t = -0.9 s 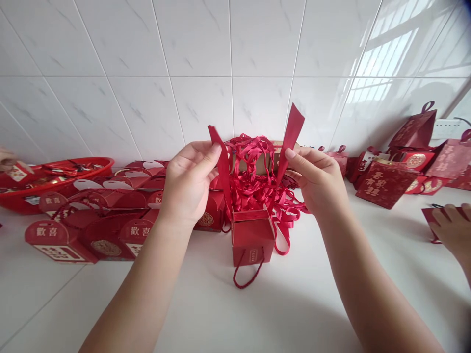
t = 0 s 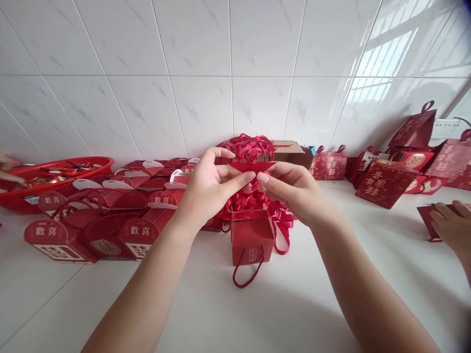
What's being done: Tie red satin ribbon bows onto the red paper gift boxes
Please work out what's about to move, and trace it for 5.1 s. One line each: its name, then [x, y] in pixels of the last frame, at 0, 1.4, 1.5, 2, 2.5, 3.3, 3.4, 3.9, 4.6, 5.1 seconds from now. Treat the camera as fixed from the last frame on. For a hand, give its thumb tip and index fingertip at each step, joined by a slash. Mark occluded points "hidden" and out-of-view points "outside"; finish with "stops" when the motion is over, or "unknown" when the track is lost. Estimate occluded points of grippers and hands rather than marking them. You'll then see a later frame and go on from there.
red paper gift box with cord handle: [252, 238] [251, 243] [253, 244] [252, 256] [249, 289] [251, 289] [247, 284] [248, 320] [248, 310] [244, 305]
red satin ribbon: [253, 169] [258, 226] [260, 226] [245, 227] [244, 258] [254, 259] [250, 258] [263, 272] [247, 264] [246, 282]
left hand: [256, 173]/[237, 158] [163, 227]/[179, 223] [167, 233]/[182, 231] [240, 236]/[232, 226] [238, 267]/[230, 249] [235, 257]/[216, 269] [234, 260]/[213, 269] [256, 282]/[239, 261] [231, 251]/[226, 253] [226, 261]/[218, 278]
right hand: [260, 177]/[256, 182] [327, 225]/[324, 234] [326, 227]/[321, 228] [263, 230]/[257, 231] [256, 269]/[268, 277] [271, 259]/[291, 264] [272, 259]/[292, 264] [283, 265]/[284, 288] [248, 260]/[264, 269] [244, 268]/[241, 278]

